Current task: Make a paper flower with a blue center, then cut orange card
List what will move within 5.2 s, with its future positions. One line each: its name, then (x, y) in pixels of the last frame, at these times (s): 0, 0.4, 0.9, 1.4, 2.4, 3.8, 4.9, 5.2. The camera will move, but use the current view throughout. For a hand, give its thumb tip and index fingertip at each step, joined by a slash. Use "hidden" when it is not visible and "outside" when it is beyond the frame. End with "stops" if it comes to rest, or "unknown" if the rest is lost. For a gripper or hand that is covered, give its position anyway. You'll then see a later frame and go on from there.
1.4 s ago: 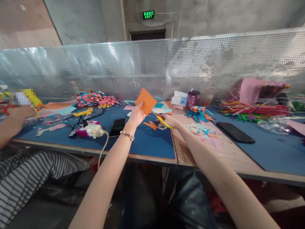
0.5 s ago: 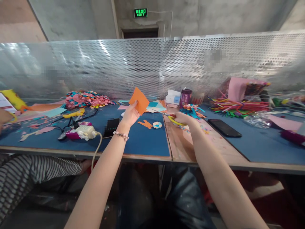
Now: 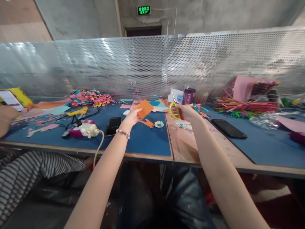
orange card sheet: (144, 109) (144, 108) (143, 106) (142, 102) (141, 101) (144, 114) stops
yellow-handled scissors: (174, 106) (167, 109) (170, 103) (165, 105) (167, 114) hidden (169, 119) (169, 120)
left hand: (143, 108)/(143, 106) (143, 108)/(143, 106) (144, 109)/(142, 106) (142, 106)/(141, 103) (139, 101)/(139, 100) (145, 117)/(145, 114) stops
right hand: (175, 109)/(172, 109) (165, 114)/(165, 112) (171, 103)/(172, 107) (163, 109)/(164, 112) (165, 119)/(164, 118) unknown

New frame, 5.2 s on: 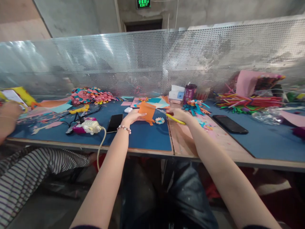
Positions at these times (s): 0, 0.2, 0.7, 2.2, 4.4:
right hand: (167, 116)/(168, 117) (167, 117)/(168, 118) (168, 117)/(169, 118) (169, 118)/(170, 119) (158, 117)/(166, 117)

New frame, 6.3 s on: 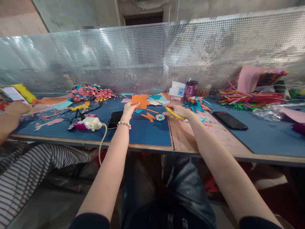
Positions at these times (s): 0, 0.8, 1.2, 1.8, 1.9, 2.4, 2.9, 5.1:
orange card sheet: (140, 102) (144, 104) (144, 105) (144, 105) stops
left hand: (140, 103)/(139, 103) (145, 106)/(144, 104) (145, 106)/(145, 104) (146, 107)/(145, 104) (146, 107)/(145, 104) (146, 107)/(145, 105) stops

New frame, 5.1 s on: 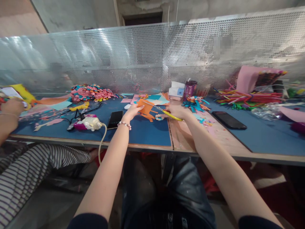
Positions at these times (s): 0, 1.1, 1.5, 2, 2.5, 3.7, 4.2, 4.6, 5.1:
orange card sheet: (145, 107) (145, 107) (150, 102) (147, 106) stops
right hand: (160, 116)/(170, 117) (162, 114)/(169, 117) (164, 111)/(168, 113) (162, 114)/(169, 116) (163, 114)/(170, 116) (161, 114)/(169, 117) stops

